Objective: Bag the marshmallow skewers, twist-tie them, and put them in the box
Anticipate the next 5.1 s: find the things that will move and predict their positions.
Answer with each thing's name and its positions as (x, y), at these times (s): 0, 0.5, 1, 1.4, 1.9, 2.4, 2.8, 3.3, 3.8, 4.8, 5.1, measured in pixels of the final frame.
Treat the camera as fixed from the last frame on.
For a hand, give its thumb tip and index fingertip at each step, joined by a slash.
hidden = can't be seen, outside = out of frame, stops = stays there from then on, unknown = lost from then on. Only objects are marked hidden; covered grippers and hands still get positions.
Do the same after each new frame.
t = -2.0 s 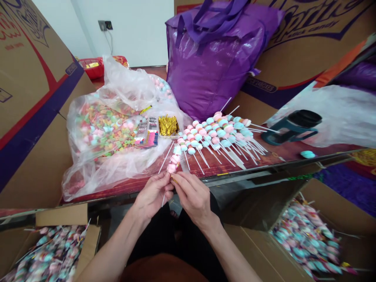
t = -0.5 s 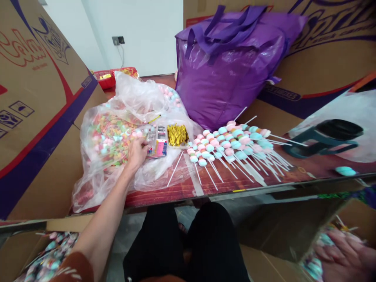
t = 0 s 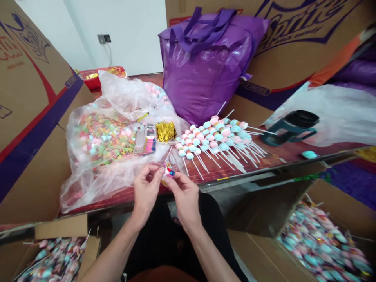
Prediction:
marshmallow skewer with blue ends: (180, 148) (180, 148) (180, 148) (182, 160) (190, 184) (182, 188) (177, 184) (175, 177) (160, 168) (146, 157) (148, 158)
clear printed candy bag: (166, 170) (174, 184) (160, 177) (153, 167) (157, 167) (162, 171) (164, 170) (173, 169) (157, 164) (147, 153) (149, 154)
left hand: (162, 168)/(159, 170) (171, 176)/(167, 178) (153, 165)/(151, 174) (144, 159)/(145, 165) (148, 157)/(148, 165) (158, 163)/(157, 171) (173, 168)/(171, 168) (179, 175)/(180, 178) (172, 177)/(176, 180) (146, 170)/(147, 173) (148, 165)/(148, 167)
right hand: (169, 178)/(168, 176) (183, 183)/(182, 194) (183, 168)/(183, 174) (193, 178)/(190, 182) (211, 210)/(207, 211) (208, 211)/(203, 211) (193, 207)/(188, 210) (179, 196)/(177, 202) (174, 191)/(173, 201) (180, 137)/(180, 137) (182, 143)/(180, 147)

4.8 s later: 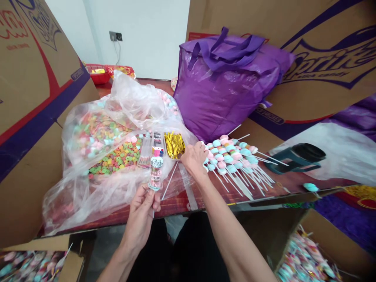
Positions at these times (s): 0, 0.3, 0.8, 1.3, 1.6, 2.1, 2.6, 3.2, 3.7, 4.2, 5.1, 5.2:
marshmallow skewer with blue ends: (156, 175) (157, 176) (156, 169) (170, 176) (181, 184) (201, 204) (197, 197) (206, 199) (214, 206) hidden hidden hidden
clear printed candy bag: (156, 168) (158, 170) (156, 162) (171, 170) (181, 177) (199, 195) (194, 188) (201, 189) (204, 195) hidden hidden hidden
gold twist tie: hidden (185, 162) (183, 161) (169, 190) (168, 193) (177, 202) (188, 213) (197, 212) hidden hidden hidden hidden
clear printed candy bag: hidden hidden hidden hidden hidden hidden hidden hidden hidden hidden (167, 181) (175, 191)
left hand: (155, 190)/(154, 192) (158, 184)/(155, 185) (158, 181)/(151, 182) (168, 190)/(161, 188) (177, 195)/(172, 199) (196, 217)/(184, 212) (191, 211)/(185, 211) (195, 208)/(195, 209) (223, 229)/(223, 238) (156, 151)/(156, 148) (167, 177)/(164, 177) (172, 191)/(165, 187)
right hand: (189, 151)/(188, 151) (194, 161)/(190, 164) (182, 163)/(180, 166) (180, 193)/(176, 195) (178, 202)/(175, 207) (188, 215)/(186, 215) (195, 214)/(188, 215) (205, 215)/(196, 220) (216, 241)/(206, 233) (267, 233)/(259, 227) (174, 200)/(170, 194) (175, 196)/(171, 196)

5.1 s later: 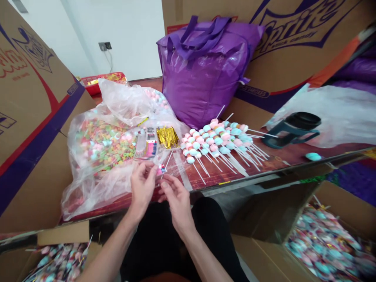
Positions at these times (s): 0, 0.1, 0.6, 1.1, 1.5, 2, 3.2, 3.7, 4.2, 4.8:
clear printed candy bag: (157, 168) (164, 175) (158, 175) (164, 183) (161, 175) (155, 169) (151, 174) (150, 172) (148, 172) (152, 169)
marshmallow skewer with pink end: hidden hidden hidden hidden hidden (206, 145) (170, 188) (167, 191) (163, 189) (164, 189)
left hand: (156, 164)/(154, 165) (161, 175)/(156, 173) (164, 176)/(161, 182) (161, 177)/(159, 183) (148, 167)/(146, 173) (141, 165)/(143, 171) (156, 171)/(153, 172) (157, 173)/(160, 175) (155, 172)/(158, 176) (157, 173)/(161, 177)
right hand: (163, 182)/(162, 179) (164, 179)/(162, 180) (174, 180)/(173, 190) (177, 180)/(180, 196) (193, 161)/(190, 173) (215, 159)/(210, 160) (188, 209)/(184, 211) (179, 212)/(179, 223) (180, 211)/(174, 214) (173, 208)/(170, 215)

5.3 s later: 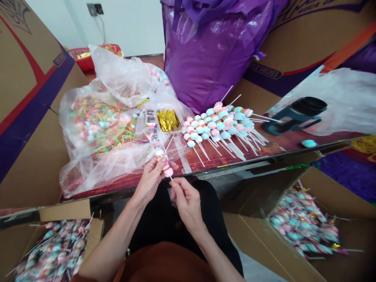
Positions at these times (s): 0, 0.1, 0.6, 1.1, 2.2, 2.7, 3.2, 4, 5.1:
clear printed candy bag: (157, 146) (157, 148) (154, 152) (156, 156) (155, 157) (154, 157) (154, 157) (156, 149) (150, 157)
marshmallow skewer with pink end: (164, 162) (164, 161) (163, 163) (165, 166) (163, 166) (160, 165) (159, 164) (159, 156) (153, 163)
left hand: (167, 157)/(170, 163) (167, 158)/(171, 164) (162, 156)/(169, 161) (159, 154)/(161, 157) (160, 154)/(164, 158) (157, 153)/(161, 157) (160, 156)/(163, 159) (167, 159)/(170, 162) (157, 154)/(157, 158)
right hand: (175, 181)/(171, 189) (174, 179)/(171, 187) (175, 177)/(171, 184) (178, 178)/(174, 186) (176, 177)/(175, 186) (172, 182)/(170, 186) (169, 178)/(164, 184) (166, 173)/(160, 173) (164, 187)/(159, 177)

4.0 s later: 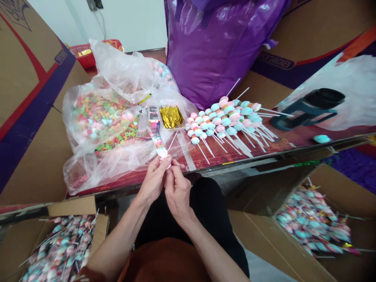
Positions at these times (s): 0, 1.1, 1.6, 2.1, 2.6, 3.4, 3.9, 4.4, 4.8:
clear printed candy bag: (159, 146) (153, 154) (148, 152) (149, 154) (157, 150) (140, 147) (121, 133) (138, 135) (161, 144)
marshmallow skewer with pink end: (162, 153) (156, 160) (152, 161) (154, 160) (159, 154) (142, 151) (122, 138) (138, 139) (160, 148)
gold twist tie: hidden hidden hidden hidden hidden hidden (171, 124) (169, 142) (155, 165)
left hand: (171, 156)/(173, 159) (161, 151)/(160, 155) (154, 148)/(155, 153) (157, 152)/(159, 155) (161, 153)/(167, 158) (149, 155)/(158, 153) (124, 151)/(132, 150) (140, 149)/(140, 153) (156, 158)/(153, 161)
right hand: (170, 170)/(163, 170) (168, 184)/(163, 175) (161, 185)/(155, 169) (169, 179)/(163, 176) (167, 173)/(164, 177) (155, 168)/(154, 177) (156, 142)/(159, 147) (176, 140)/(175, 144) (163, 166)/(162, 171)

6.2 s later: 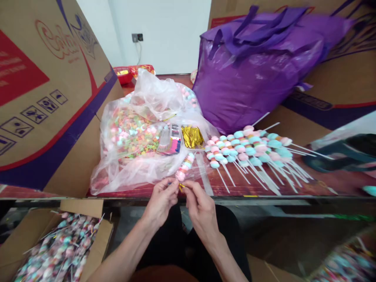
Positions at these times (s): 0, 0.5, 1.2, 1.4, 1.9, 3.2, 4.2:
clear printed candy bag: (186, 166) (192, 168) (201, 189) (222, 199) (255, 198) hidden hidden
marshmallow skewer with pink end: (184, 168) (191, 170) (203, 191) (225, 201) (254, 201) hidden hidden
gold twist tie: (181, 186) (192, 191) hidden hidden hidden hidden hidden
clear printed candy bag: hidden hidden hidden hidden hidden (188, 187) (184, 171)
left hand: (182, 180)/(180, 186) (187, 184)/(185, 186) (198, 186)/(210, 207) (219, 199)/(229, 223) (253, 213)/(249, 218) (187, 182)/(185, 185) (170, 162)/(170, 168)
right hand: (187, 188)/(181, 188) (191, 188)/(186, 190) (214, 197)/(209, 196) (231, 212)/(226, 208) (246, 236)/(239, 227) (198, 187)/(195, 195) (233, 168)/(228, 170)

